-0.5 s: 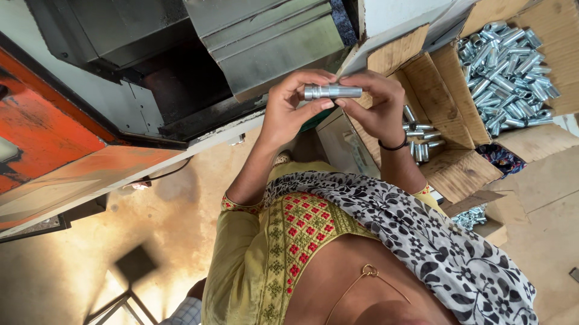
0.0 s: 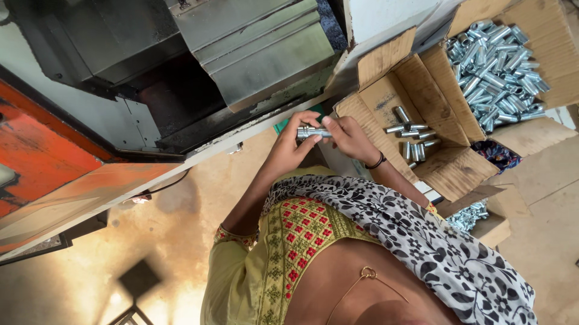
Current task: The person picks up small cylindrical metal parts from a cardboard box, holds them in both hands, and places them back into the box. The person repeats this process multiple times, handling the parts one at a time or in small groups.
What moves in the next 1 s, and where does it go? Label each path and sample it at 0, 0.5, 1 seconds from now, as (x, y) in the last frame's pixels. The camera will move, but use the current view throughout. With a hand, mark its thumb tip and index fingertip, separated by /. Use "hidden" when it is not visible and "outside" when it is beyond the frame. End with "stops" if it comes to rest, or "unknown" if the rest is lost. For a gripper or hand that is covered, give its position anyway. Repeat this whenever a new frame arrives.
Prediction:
shiny cylindrical metal part: (316, 133) (329, 125) (354, 105)
left hand: (317, 136)/(314, 117) (327, 124)/(322, 106) (354, 106)/(352, 86)
right hand: (327, 122)/(324, 137) (334, 136)/(338, 121) (365, 109)/(366, 103)

